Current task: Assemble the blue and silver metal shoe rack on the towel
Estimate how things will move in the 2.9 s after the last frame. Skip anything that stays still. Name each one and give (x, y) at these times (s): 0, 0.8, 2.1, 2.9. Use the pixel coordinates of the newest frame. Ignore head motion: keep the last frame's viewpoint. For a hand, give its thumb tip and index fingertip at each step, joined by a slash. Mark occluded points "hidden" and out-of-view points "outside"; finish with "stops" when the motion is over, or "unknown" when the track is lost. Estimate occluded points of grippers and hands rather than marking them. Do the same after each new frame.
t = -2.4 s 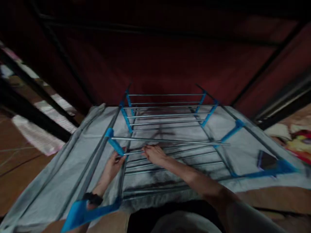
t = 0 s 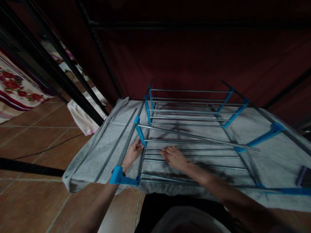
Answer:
blue and silver shoe rack: (192, 133) (185, 131) (192, 134) (192, 134)
left hand: (145, 147)/(145, 141) (145, 147)/(145, 147) stops

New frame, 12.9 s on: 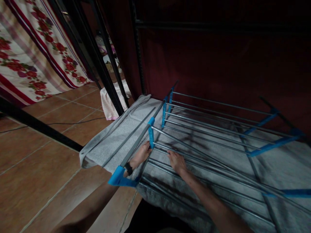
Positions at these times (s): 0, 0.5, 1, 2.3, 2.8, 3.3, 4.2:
blue and silver shoe rack: (207, 152) (206, 152) (207, 151) (202, 146) stops
silver metal rod: (207, 164) (207, 164) (206, 163) (199, 156) stops
silver metal rod: hidden (204, 169) (207, 163) stops
left hand: (151, 150)/(154, 148) (153, 150)/(154, 148) (159, 152)/(156, 149) (160, 147)/(157, 144) (159, 146)/(157, 144) (161, 148)/(158, 145) (160, 149)/(157, 145)

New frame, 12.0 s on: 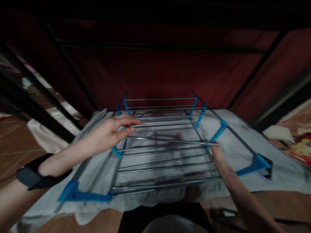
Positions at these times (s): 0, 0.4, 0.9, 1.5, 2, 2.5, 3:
blue and silver shoe rack: (164, 139) (164, 135) (164, 134) (164, 132) stops
silver metal rod: (168, 140) (162, 138) (156, 134) (158, 132) stops
left hand: (136, 129)/(140, 125) (200, 145)/(202, 143) (218, 138)/(221, 132) (221, 133)/(221, 132) (225, 130)/(218, 131) (224, 130)/(218, 130) (220, 128)/(216, 130)
right hand: (209, 144)/(209, 142) (210, 140)/(210, 136) unknown

